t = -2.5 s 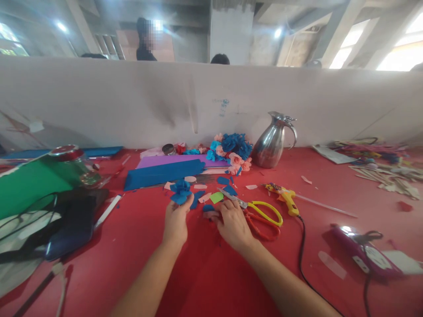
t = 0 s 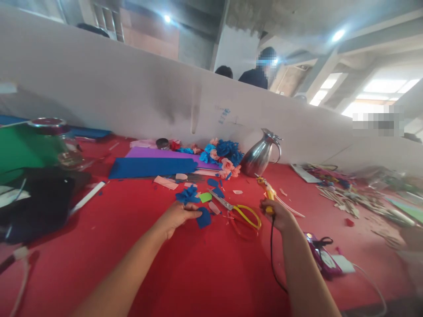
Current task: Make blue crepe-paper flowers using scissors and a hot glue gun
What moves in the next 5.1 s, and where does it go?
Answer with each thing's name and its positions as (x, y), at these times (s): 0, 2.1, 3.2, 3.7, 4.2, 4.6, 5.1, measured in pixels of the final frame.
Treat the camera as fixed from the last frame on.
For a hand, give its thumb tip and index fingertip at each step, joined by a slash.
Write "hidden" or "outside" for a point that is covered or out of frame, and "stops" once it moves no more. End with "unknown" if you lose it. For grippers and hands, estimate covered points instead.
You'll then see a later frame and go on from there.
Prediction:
blue crepe-paper flower: (188, 195) (191, 197) (193, 197) (198, 193) (203, 209) (196, 194) (198, 193)
blue crepe-paper petal: (204, 217) (201, 221) (206, 211) (221, 193) (221, 192) (221, 192) (218, 194)
yellow hot glue gun: (270, 195) (238, 216) (267, 205) stops
left hand: (205, 213)/(199, 212) (199, 218)/(199, 215) (203, 209)/(201, 204) (200, 197)/(199, 201) (206, 207)/(195, 220) (204, 200)/(198, 208) (207, 200)/(201, 208)
right hand: (263, 201)/(264, 200) (233, 225)/(235, 232) (211, 210)/(208, 216) (224, 190)/(222, 199) (227, 188)/(225, 199) (227, 188)/(224, 202) (223, 189)/(220, 203)

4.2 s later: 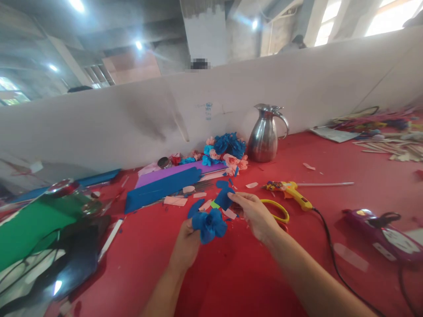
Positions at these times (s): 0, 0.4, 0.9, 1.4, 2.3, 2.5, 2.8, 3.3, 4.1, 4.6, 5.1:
blue crepe-paper flower: (210, 225) (198, 211) (200, 208) (204, 209) (207, 209) (206, 209) (206, 210) (206, 212) (211, 209) (211, 205) (209, 205)
blue crepe-paper petal: (224, 199) (222, 200) (220, 204) (221, 202) (220, 205) (219, 204) (220, 206) (219, 207) hidden hidden hidden
left hand: (211, 222)/(204, 239) (207, 215)/(205, 225) (211, 213)/(209, 223) (216, 217)/(211, 216) (215, 215)/(213, 212) (213, 215)/(212, 208) (213, 215)/(214, 203) (212, 217)/(210, 207) (211, 218)/(211, 221) (209, 216)/(211, 223) (208, 214)/(210, 216)
right hand: (228, 193)/(232, 205) (226, 195)/(230, 210) (222, 197)/(226, 213) (221, 197)/(221, 212) (221, 212)/(221, 220) (214, 214)/(212, 219) (212, 212)/(209, 218) (211, 214)/(210, 224) (210, 215)/(209, 220) (221, 212)/(219, 211) (220, 207)/(221, 208)

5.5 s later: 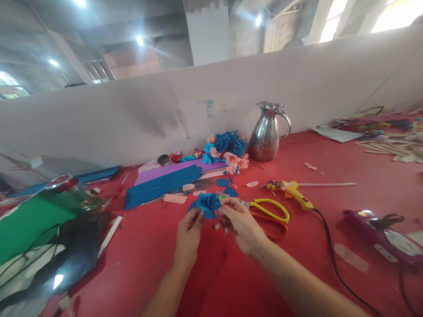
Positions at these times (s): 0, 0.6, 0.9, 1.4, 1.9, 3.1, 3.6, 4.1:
left hand: (206, 211)/(209, 209) (210, 213)/(212, 213) (207, 212)/(207, 214) (209, 212)/(208, 212) (211, 213)/(213, 219) (211, 217)/(211, 217) (208, 215)/(209, 220) (204, 215)/(206, 219)
right hand: (216, 204)/(223, 205) (216, 204)/(223, 205) (224, 203)/(227, 202) (210, 213)/(209, 213) (210, 211)/(212, 214) (213, 213)/(216, 213) (210, 214)/(213, 217) (210, 215)/(215, 221)

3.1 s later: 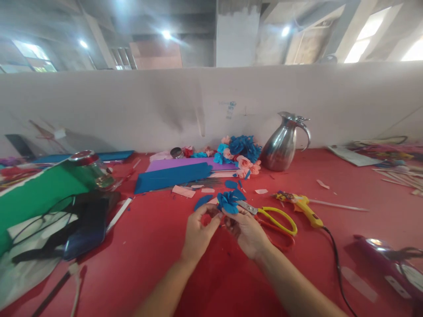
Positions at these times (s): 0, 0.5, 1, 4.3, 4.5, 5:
blue crepe-paper flower: (228, 202) (227, 202) (225, 205) (211, 209) stops
left hand: (222, 214)/(221, 214) (219, 212)/(219, 216) (215, 211)/(216, 215) (213, 206)/(208, 213) (218, 211)/(210, 213) (219, 212)/(212, 211)
right hand: (225, 210)/(227, 211) (222, 210)/(224, 214) (221, 212)/(225, 219) (223, 218)/(228, 221) (224, 221)/(230, 222) (228, 211)/(228, 219)

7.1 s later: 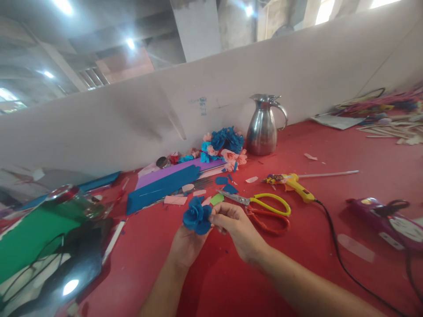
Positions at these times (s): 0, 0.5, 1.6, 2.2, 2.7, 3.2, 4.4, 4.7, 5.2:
blue crepe-paper flower: (198, 217) (200, 217) (201, 215) (195, 207) (199, 208) (201, 209) (199, 212) stops
left hand: (195, 213)/(196, 204) (197, 211)/(200, 205) (202, 213)/(200, 207) (200, 213)/(193, 206) (207, 214)/(202, 215) (207, 216)/(203, 216) (204, 216)/(203, 208) stops
right hand: (210, 219)/(214, 222) (210, 217)/(212, 220) (219, 206)/(222, 212) (219, 203)/(221, 209) (210, 208)/(211, 218) (208, 212)/(216, 219) (209, 209)/(211, 215) stops

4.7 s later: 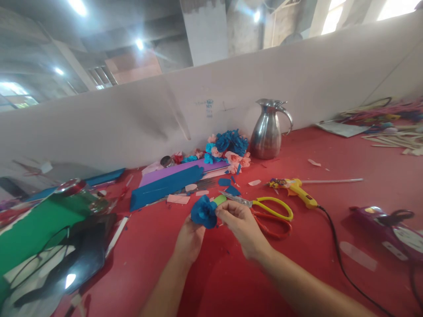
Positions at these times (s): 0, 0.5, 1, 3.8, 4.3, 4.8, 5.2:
blue crepe-paper flower: (204, 211) (203, 211) (204, 211) (213, 224) (214, 224) (215, 222) (218, 217)
right hand: (216, 209)/(218, 217) (216, 209)/(217, 217) (215, 210)/(218, 218) (218, 206)/(221, 214) (219, 204)/(222, 213) (220, 203)/(223, 211) (224, 203)/(226, 209)

